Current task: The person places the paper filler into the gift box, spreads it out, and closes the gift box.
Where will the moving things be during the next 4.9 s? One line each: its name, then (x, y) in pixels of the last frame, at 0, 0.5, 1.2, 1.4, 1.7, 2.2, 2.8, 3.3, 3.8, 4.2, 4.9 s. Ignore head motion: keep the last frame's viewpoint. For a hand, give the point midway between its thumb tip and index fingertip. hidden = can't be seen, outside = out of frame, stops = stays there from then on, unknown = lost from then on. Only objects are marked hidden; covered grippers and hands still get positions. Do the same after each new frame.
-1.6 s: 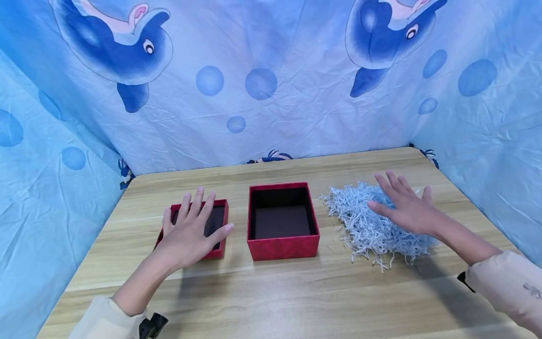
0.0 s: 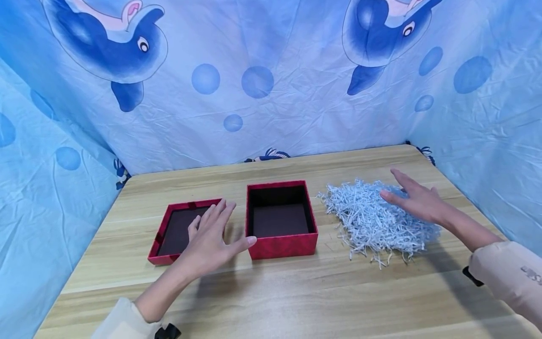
light blue shredded paper filler: (374, 219) (374, 219) (374, 219) (374, 219) (373, 217) (372, 217) (370, 217) (369, 216) (369, 214) (370, 209) (367, 199)
left hand: (239, 221) (245, 221) (250, 219) stops

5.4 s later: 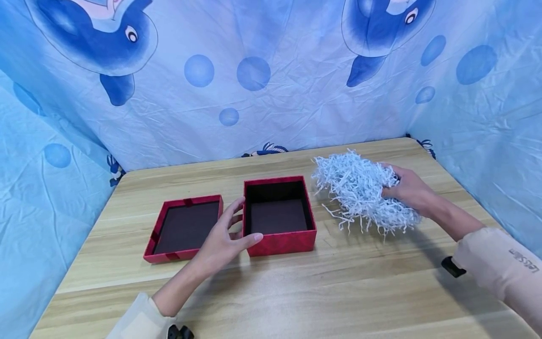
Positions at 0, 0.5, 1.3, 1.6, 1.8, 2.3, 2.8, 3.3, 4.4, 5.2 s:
light blue shredded paper filler: (362, 190) (359, 185) (342, 177) (331, 176) (322, 175) (311, 175) (297, 181) (284, 189) (277, 199) (276, 200)
right hand: (379, 179) (376, 172) (364, 163) (351, 161) (343, 160) (328, 161) (310, 165) (292, 174) (272, 189) (266, 193)

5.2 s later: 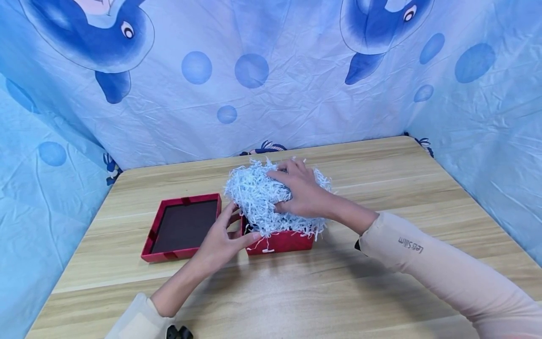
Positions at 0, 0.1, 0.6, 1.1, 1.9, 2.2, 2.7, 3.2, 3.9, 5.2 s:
right hand: (264, 191) (263, 191) (253, 187) (245, 200) (245, 208) (244, 207) (252, 208) (249, 212) (250, 215) (264, 220)

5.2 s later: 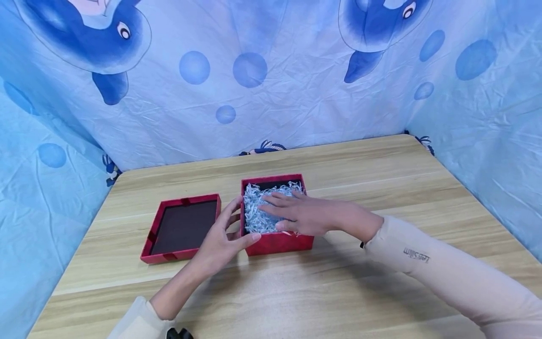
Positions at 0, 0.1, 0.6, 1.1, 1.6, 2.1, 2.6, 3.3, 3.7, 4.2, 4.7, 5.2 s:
right hand: (262, 221) (262, 221) (255, 222) (255, 225) (251, 216) (268, 221) (264, 223) unknown

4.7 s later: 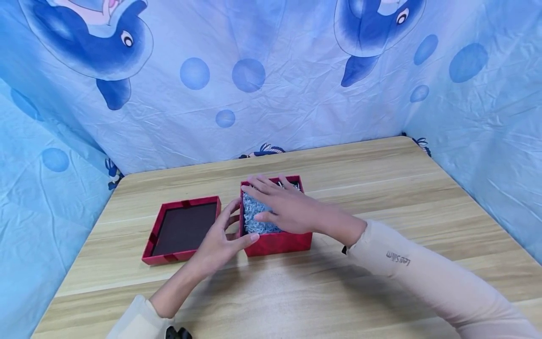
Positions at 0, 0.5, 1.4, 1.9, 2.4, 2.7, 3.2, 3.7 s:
left hand: (242, 216) (229, 213) (182, 197) (165, 199) (148, 203) (143, 207) (144, 214) (151, 218)
right hand: (243, 205) (231, 207) (198, 222) (187, 227) (183, 229) (182, 230) (188, 230) (194, 226)

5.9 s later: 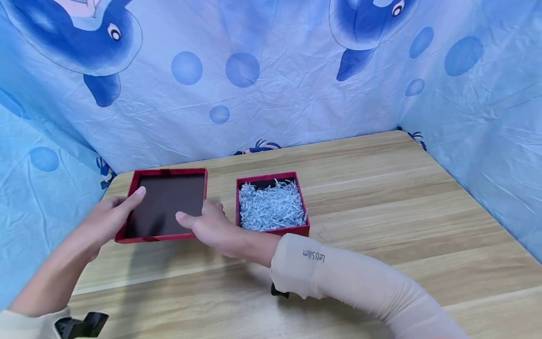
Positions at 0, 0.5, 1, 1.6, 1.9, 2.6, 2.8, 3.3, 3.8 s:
red gift box lid: (165, 205) (172, 194) (191, 187) (228, 172) (248, 172) (260, 163) stops
left hand: (125, 197) (130, 186) (150, 181) (189, 171) (209, 172) (220, 168) (220, 165) (209, 160) (210, 159)
right hand: (179, 209) (185, 197) (212, 192) (258, 175) (281, 174) (298, 165) (302, 163) (306, 156) (307, 157)

